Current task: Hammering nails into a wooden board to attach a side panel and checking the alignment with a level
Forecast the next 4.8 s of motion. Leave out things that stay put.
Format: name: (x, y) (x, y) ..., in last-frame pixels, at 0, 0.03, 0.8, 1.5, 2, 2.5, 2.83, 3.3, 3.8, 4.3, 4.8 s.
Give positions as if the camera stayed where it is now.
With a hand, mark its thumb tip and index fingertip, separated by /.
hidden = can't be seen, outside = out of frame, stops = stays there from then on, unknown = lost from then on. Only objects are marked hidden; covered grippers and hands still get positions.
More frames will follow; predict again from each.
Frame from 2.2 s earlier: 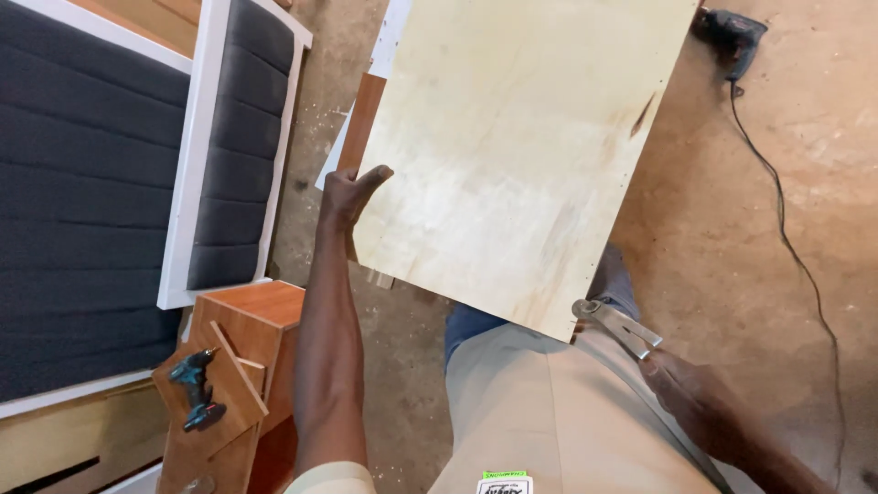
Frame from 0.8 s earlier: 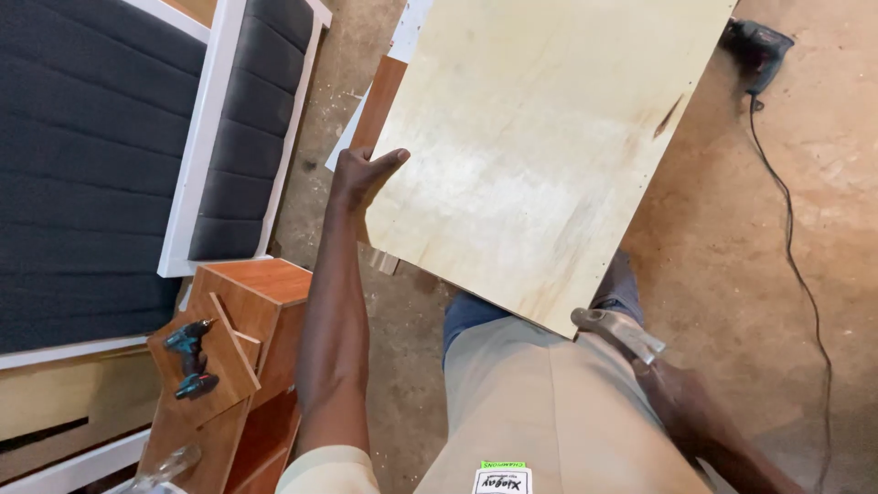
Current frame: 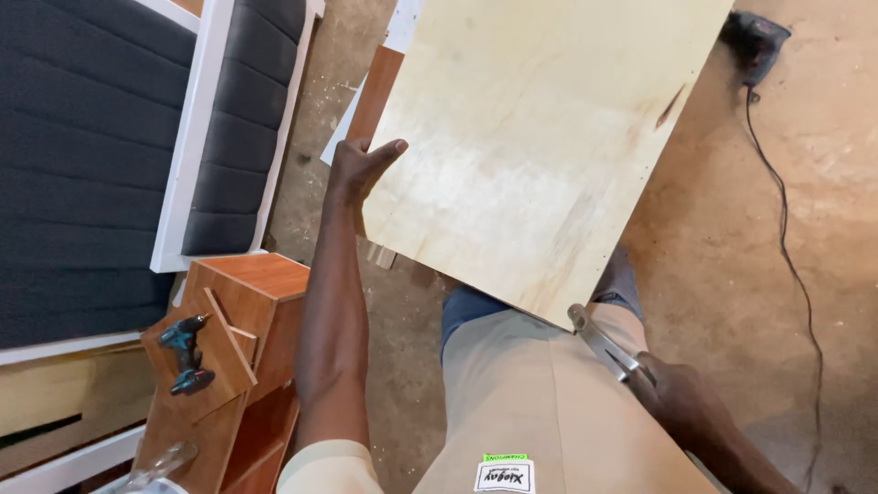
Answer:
claw hammer: (615, 355) (617, 355) (670, 362) (485, 379) (574, 398) (656, 412) (665, 415) (607, 379) (613, 370) (638, 384) (660, 395)
left hand: (407, 141)/(354, 156) (407, 141)/(354, 156) (376, 132)/(347, 167) (503, 345)/(532, 368) (540, 381)/(554, 376) (584, 350)/(575, 338) (571, 313)/(576, 311) (565, 325)/(571, 313) (565, 311)/(576, 309) (562, 315)/(566, 312) (551, 306)/(549, 298)
right hand: (639, 380)/(645, 389) (635, 370)/(640, 381) (661, 382)/(666, 390) (492, 398)/(502, 407) (567, 419)/(577, 430) (621, 417)/(623, 435) (665, 450)/(627, 467) (622, 415)/(621, 458) (631, 413)/(632, 469) (647, 428)/(646, 471) (650, 426)/(637, 458)

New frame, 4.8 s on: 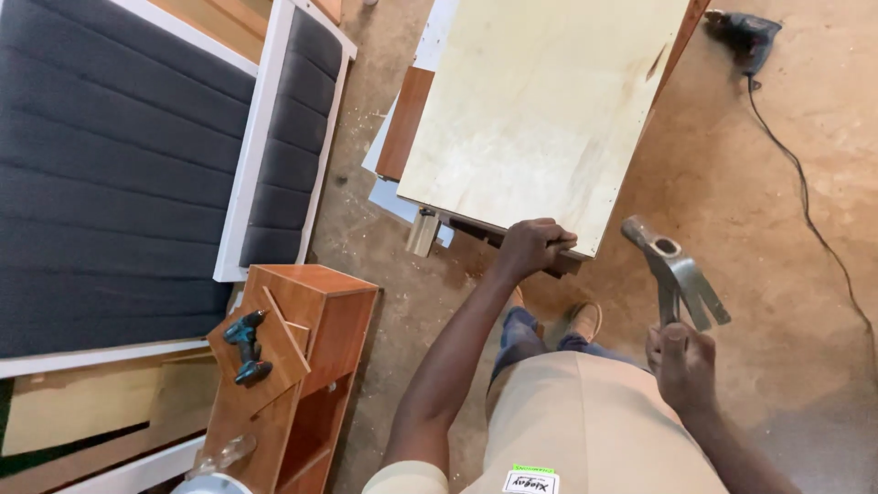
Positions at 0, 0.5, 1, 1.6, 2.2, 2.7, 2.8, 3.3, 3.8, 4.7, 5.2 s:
claw hammer: (671, 291) (621, 289) (608, 295) (490, 284) (559, 284) (617, 287) (625, 287) (636, 300) (586, 292) (580, 285) (612, 300)
left hand: (572, 248)/(571, 241) (573, 246)/(573, 238) (556, 281)/(570, 276) (500, 306)/(515, 309) (523, 315)/(527, 302) (561, 302)/(571, 297) (566, 298)/(575, 294) (555, 231)/(558, 232) (554, 233)/(561, 235) (553, 243)/(562, 237) (548, 222)/(559, 228)
right hand: (664, 314)/(659, 352) (639, 308)/(640, 339) (591, 333)/(607, 350) (489, 328)/(501, 330) (526, 307)/(525, 324) (567, 309)/(566, 314) (574, 306)/(571, 311) (588, 319)/(587, 333) (571, 318)/(563, 344) (577, 319)/(566, 360) (585, 327)/(567, 352)

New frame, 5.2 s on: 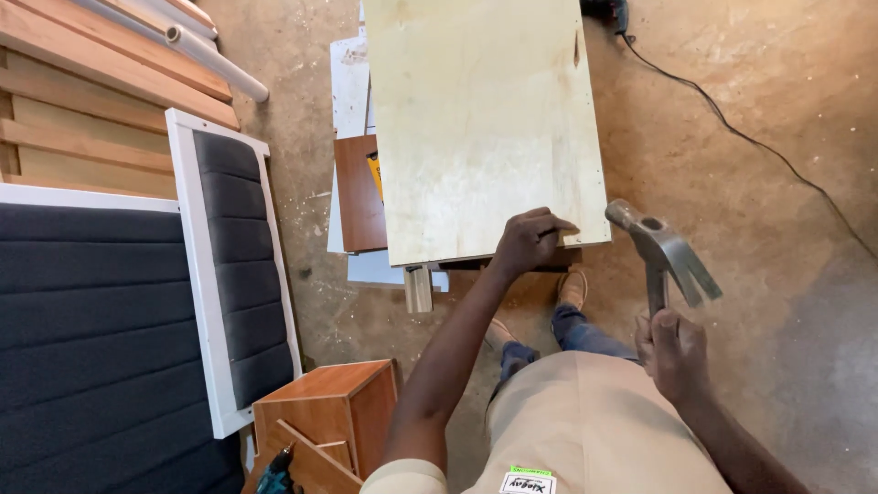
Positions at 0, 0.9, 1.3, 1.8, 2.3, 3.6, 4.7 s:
claw hammer: (660, 274) (604, 283) (546, 297) (551, 296) (599, 277) (569, 288) (543, 295)
handful of small nails: hidden (538, 286) (546, 332) hidden hidden hidden hidden
left hand: (561, 228)/(576, 230) (525, 263)/(539, 244) (545, 305)/(562, 280) (530, 326)/(540, 320) (565, 327)/(564, 322) (522, 247)/(525, 244) (514, 250)/(521, 249)
right hand: (651, 312)/(643, 344) (581, 308)/(616, 344) (548, 333)/(581, 363) (535, 343)/(540, 346) (572, 319)/(578, 331) (552, 318)/(545, 345) (548, 327)/(542, 363)

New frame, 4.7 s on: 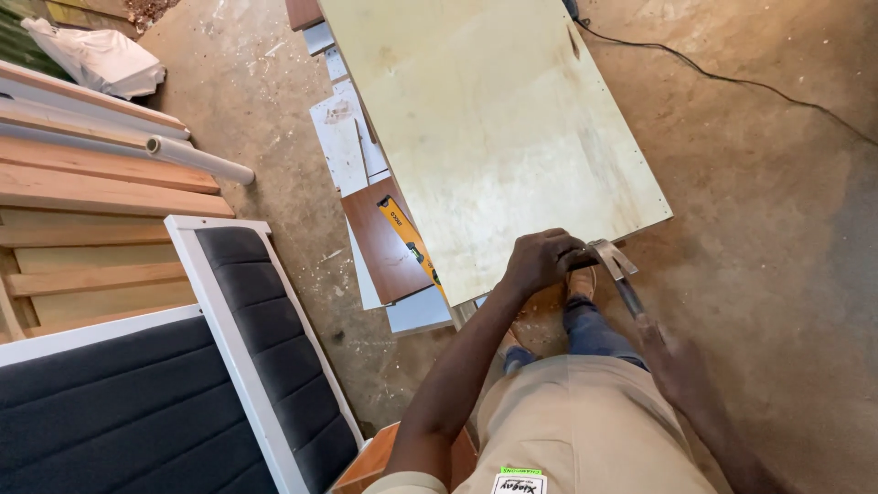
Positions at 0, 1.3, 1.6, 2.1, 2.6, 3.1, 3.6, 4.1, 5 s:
claw hammer: (624, 288) (581, 274) (552, 278) (586, 268) (624, 260) (632, 279) (623, 281) (593, 287) (586, 289)
handful of small nails: hidden (551, 299) (554, 309) (562, 316) hidden hidden hidden hidden hidden
left hand: (577, 252)/(584, 248) (542, 273)/(550, 244) (550, 284)/(562, 255) (552, 281)/(574, 278) (555, 281)/(575, 295) (591, 317)/(592, 308) (531, 268)/(534, 263) stops
right hand: (644, 319)/(649, 358) (563, 309)/(576, 308) (558, 316)/(578, 325) (571, 313)/(575, 317) (585, 310)/(587, 312) (597, 307)/(625, 346) (597, 312)/(593, 330) (593, 324)/(593, 348) (606, 324)/(616, 356)

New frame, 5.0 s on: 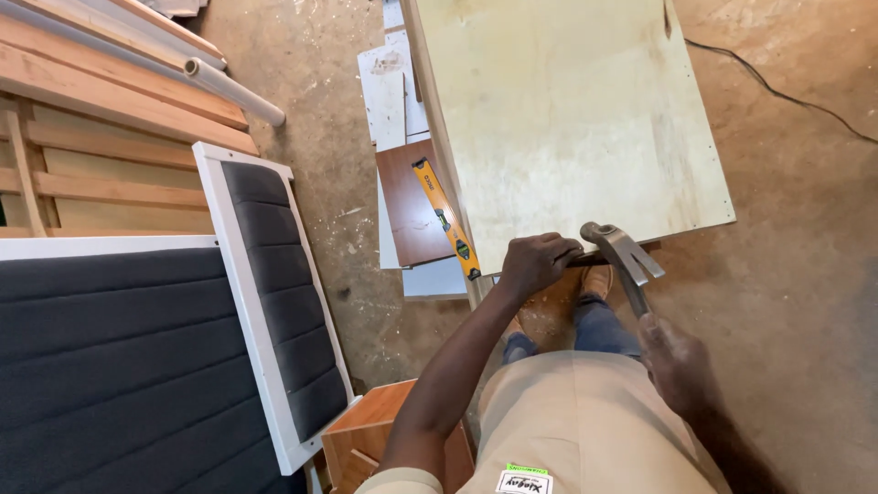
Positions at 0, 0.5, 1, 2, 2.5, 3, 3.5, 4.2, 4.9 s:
claw hammer: (630, 281) (660, 275) (614, 285) (560, 284) (589, 282) (608, 274) (619, 278) (574, 281) (575, 293)
left hand: (573, 251)/(577, 247) (558, 260)/(558, 254) (557, 259)/(553, 258) (534, 282)/(570, 269) (546, 283)/(584, 278) (592, 324)/(589, 310) (534, 261)/(532, 257) stops
right hand: (645, 319)/(648, 353) (657, 319)/(665, 339) (644, 316)/(653, 343) (558, 324)/(586, 332) (578, 324)/(590, 325) (596, 321)/(597, 325) (595, 319)/(601, 326) (593, 311)/(591, 343) (600, 322)/(606, 351)

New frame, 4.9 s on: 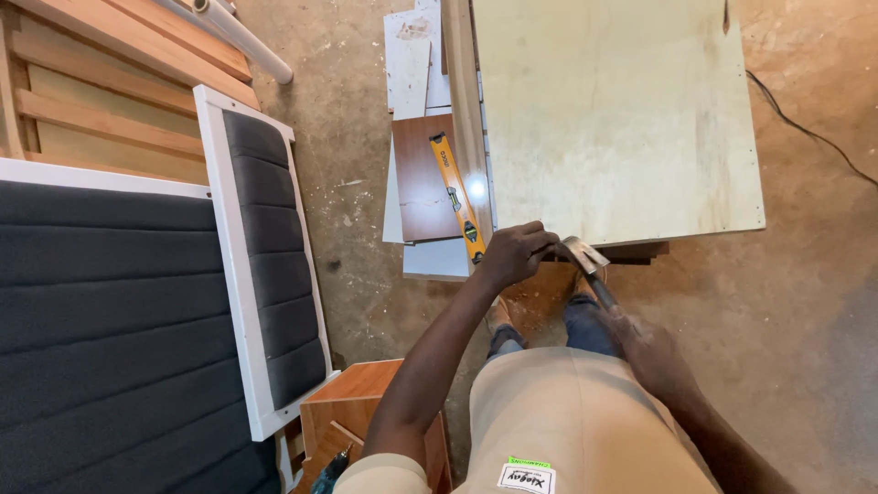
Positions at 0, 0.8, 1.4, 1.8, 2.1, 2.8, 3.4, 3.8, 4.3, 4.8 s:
claw hammer: (595, 281) (594, 276) (591, 265) (577, 271) (523, 275) (541, 234) (525, 294) (534, 328) (531, 314) (528, 302)
handful of small nails: hidden hidden hidden (494, 297) (515, 315) hidden hidden hidden (451, 302) (488, 263)
left hand: (557, 244)/(557, 241) (519, 230)/(514, 229) (482, 230)/(485, 239) (480, 274)/(503, 269) (501, 284)/(530, 275) (522, 246)/(535, 251) (465, 309)/(472, 306) (475, 332)/(473, 330) (473, 318)/(478, 321) (496, 271)/(502, 273)
right hand: (620, 313)/(618, 343) (608, 316)/(615, 340) (608, 291)/(607, 343) (575, 307)/(591, 342) (516, 322)/(532, 318) (535, 273)/(534, 271) (484, 306)/(471, 323) (488, 336)/(470, 338) (480, 333)/(477, 343) (485, 321)/(485, 350)

